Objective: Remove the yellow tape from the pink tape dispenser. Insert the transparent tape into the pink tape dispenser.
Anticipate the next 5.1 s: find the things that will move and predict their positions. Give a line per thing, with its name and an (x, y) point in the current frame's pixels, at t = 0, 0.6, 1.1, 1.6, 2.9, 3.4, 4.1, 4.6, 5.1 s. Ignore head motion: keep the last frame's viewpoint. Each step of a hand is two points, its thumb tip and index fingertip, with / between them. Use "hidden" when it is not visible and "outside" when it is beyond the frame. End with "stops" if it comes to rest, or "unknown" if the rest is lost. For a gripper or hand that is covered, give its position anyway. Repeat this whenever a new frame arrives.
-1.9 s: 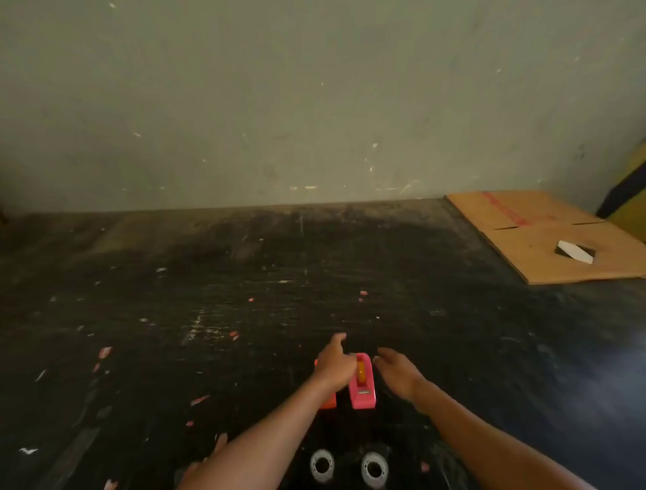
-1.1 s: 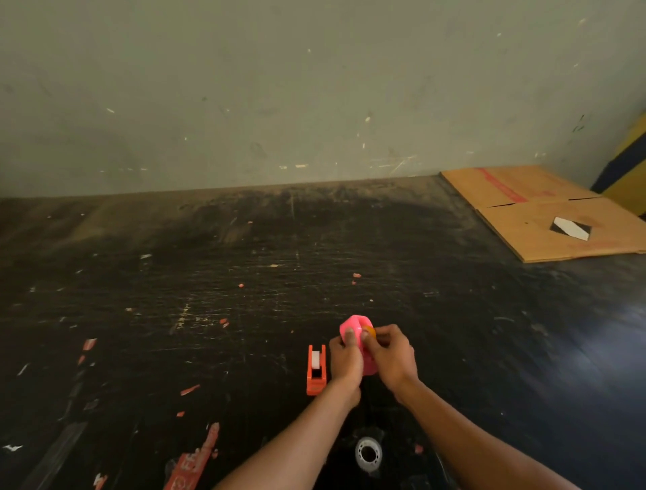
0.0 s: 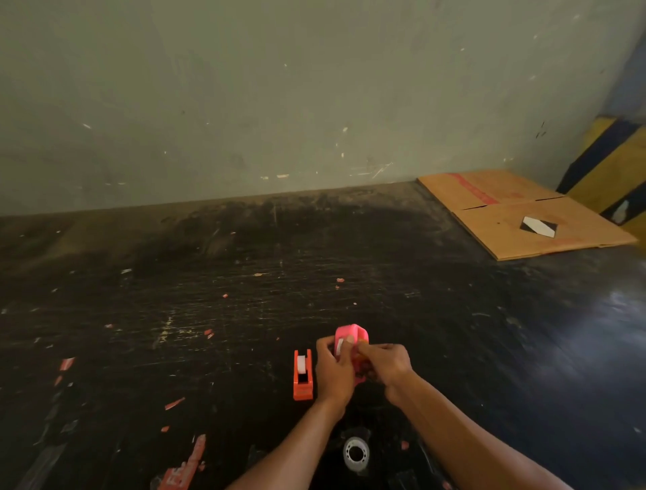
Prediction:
pink tape dispenser: (352, 350) (350, 367) (358, 364) (352, 363) stops
yellow tape roll: (358, 351) (379, 347) (399, 358) (382, 367) (409, 417) stops
small clear plastic spool: hidden (379, 347) (399, 358) (376, 368) (327, 403) (328, 394) (343, 395) (349, 401) (352, 401)
transparent tape roll: (356, 454) (356, 454) (356, 454) (356, 454) (358, 450) (356, 408) (359, 400) (360, 401) (354, 402)
left hand: (348, 336)/(341, 335) (341, 343)/(334, 349) (354, 357)/(339, 350) (378, 377)/(383, 353) (328, 406)/(328, 392) (329, 396)/(329, 382) (346, 398)/(346, 385) (353, 405)/(353, 391) (354, 408)/(349, 392)
right hand: (356, 346)/(358, 351) (376, 346)/(381, 350) (401, 359)/(402, 361) (382, 369)/(383, 373) (363, 460)/(357, 450) (355, 402)/(344, 392) (360, 376)/(349, 382) (360, 374)/(356, 383) (350, 375)/(355, 376)

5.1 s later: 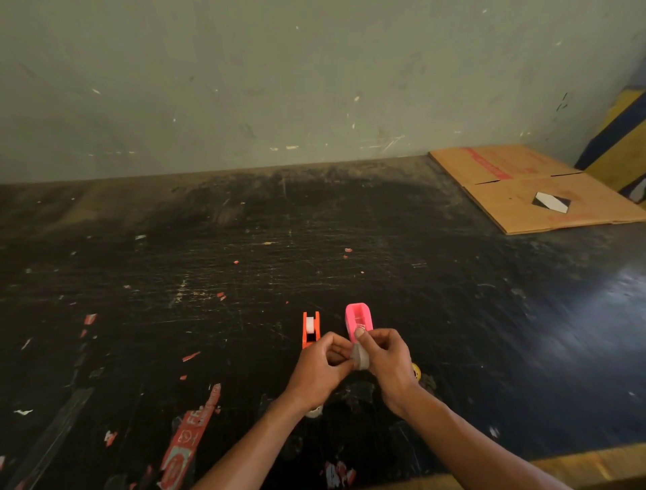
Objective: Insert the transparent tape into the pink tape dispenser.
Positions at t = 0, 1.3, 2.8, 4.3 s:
transparent tape roll: (360, 356) (361, 353) (361, 314) (360, 318)
left hand: (360, 361)/(356, 347) (358, 347)/(359, 338) (370, 344)/(354, 305) (369, 349)/(355, 304)
right hand: (357, 331)/(362, 334) (363, 353)/(357, 347) (360, 312)/(362, 313) (363, 308)/(358, 308)

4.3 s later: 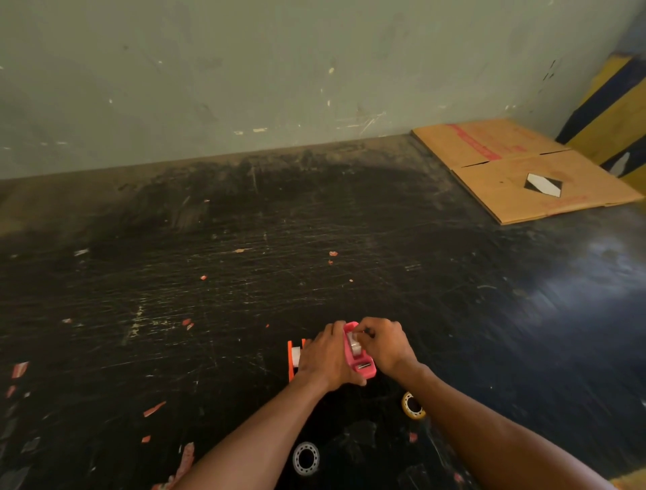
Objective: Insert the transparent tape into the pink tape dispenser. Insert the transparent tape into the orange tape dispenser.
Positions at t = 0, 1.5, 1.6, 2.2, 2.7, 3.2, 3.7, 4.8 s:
orange tape dispenser body: (296, 361) (296, 361) (296, 361) (301, 368) (323, 379) (327, 397) (325, 396) (323, 408)
orange dispenser side panel: (291, 361) (291, 361) (291, 361) (291, 367) (313, 380) (313, 402) (306, 405) (226, 464)
thin white tape roll: (297, 356) (297, 356) (297, 356) (297, 356) (323, 368) (322, 385) (320, 384) (313, 400)
left hand: (367, 381)/(347, 324) (364, 383)/(344, 321) (363, 385)/(344, 319) (295, 363)/(293, 343) (315, 385)/(313, 366) (322, 406)/(313, 381) (314, 402)/(307, 376) (305, 399)/(299, 377)
right hand: (358, 332)/(352, 333) (370, 381)/(360, 372) (375, 385)/(365, 377) (316, 365)/(316, 342) (329, 373)/(328, 364) (332, 394)/(325, 370) (331, 391)/(323, 369) (327, 406)/(319, 381)

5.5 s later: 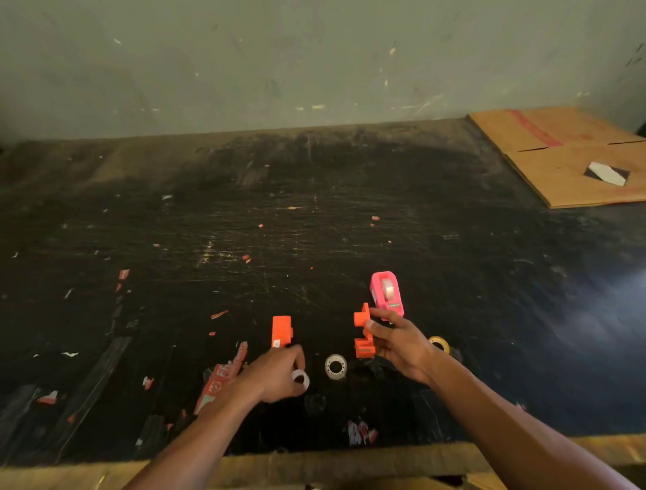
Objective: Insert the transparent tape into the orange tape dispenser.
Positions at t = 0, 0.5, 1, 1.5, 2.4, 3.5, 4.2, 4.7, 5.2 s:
transparent tape roll: (335, 367) (335, 368) (335, 354) (326, 329) (343, 336) (360, 308) (361, 307) (365, 307) (363, 313)
orange tape dispenser body: (364, 332) (369, 336) (379, 334) (366, 339) (360, 344) (369, 324) (374, 320) (370, 321) (367, 329)
left hand: (305, 387)/(306, 369) (333, 380)/(345, 347) (344, 353)/(354, 358) (323, 323)/(330, 321) (337, 328)/(334, 315) (357, 308)/(361, 303) (362, 303)/(365, 305) (365, 304)/(365, 298) (370, 306)/(370, 301)
right hand: (368, 326)/(364, 312) (373, 328)/(370, 314) (382, 325)/(380, 310) (369, 331)/(367, 316) (361, 336)/(359, 323) (371, 317)/(371, 304) (376, 313)/(377, 297) (373, 317)/(372, 300) (371, 321)/(366, 306)

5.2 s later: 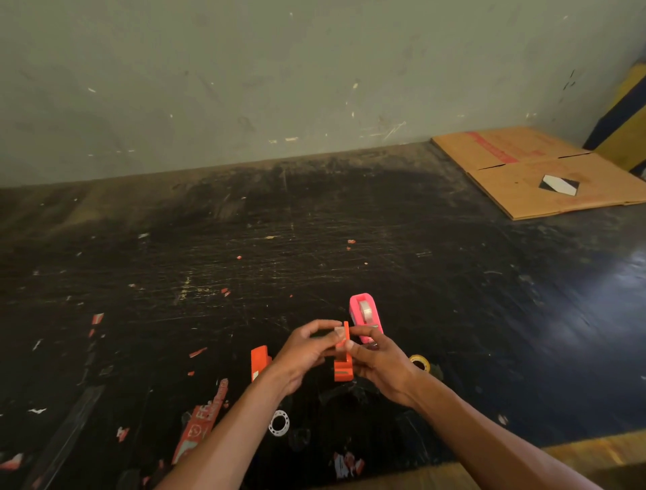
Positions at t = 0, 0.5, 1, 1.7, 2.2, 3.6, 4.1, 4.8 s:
transparent tape roll: (340, 337) (341, 346) (345, 347) (340, 351) (337, 351) (329, 326) (323, 322) (323, 318)
orange tape dispenser body: (344, 354) (345, 359) (349, 361) (344, 365) (339, 364) (329, 333) (322, 328) (324, 327)
orange dispenser side panel: (259, 364) (259, 364) (266, 371) (317, 363) (327, 364) (320, 330) (314, 322) (314, 323)
left hand: (345, 330)/(346, 325) (307, 323)/(300, 320) (273, 362)/(267, 342) (322, 350)/(322, 337) (333, 354)/(330, 334) (338, 357)/(316, 304) (330, 350)/(315, 301) (329, 349)/(315, 302)
right hand: (346, 346)/(343, 330) (349, 351)/(346, 336) (353, 354)/(351, 339) (347, 359)/(349, 333) (345, 358)/(342, 335) (337, 337)/(328, 322) (320, 321)/(315, 306) (322, 311)/(319, 309)

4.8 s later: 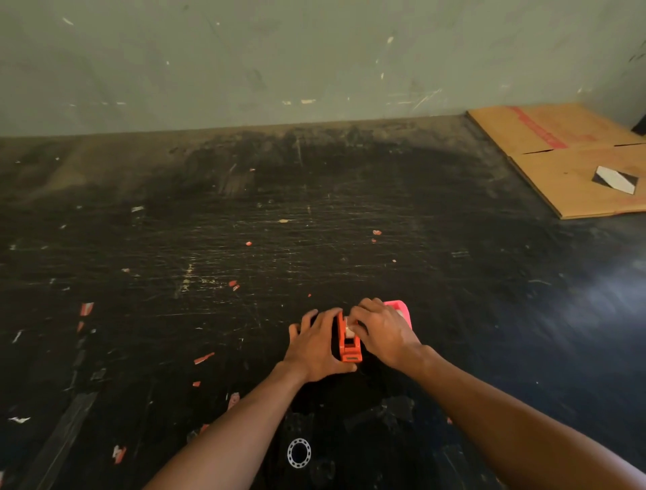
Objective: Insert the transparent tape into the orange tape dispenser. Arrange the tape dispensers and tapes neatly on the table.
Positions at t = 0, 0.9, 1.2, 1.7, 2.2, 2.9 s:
yellow tape roll: (457, 392) (457, 392) (457, 392) (447, 399) (437, 406) (291, 356)
thin white tape roll: (299, 453) (299, 453) (299, 453) (299, 453) (301, 437) (262, 359)
left hand: (356, 366)/(339, 307) (359, 365)/(340, 308) (357, 373)/(339, 308) (334, 385)/(316, 328) (316, 447)/(323, 427) (267, 366)/(268, 341)
right hand: (351, 324)/(347, 320) (357, 371)/(348, 362) (357, 368)/(346, 358) (412, 381)/(402, 358) (428, 417)/(427, 382) (291, 363)/(282, 334)

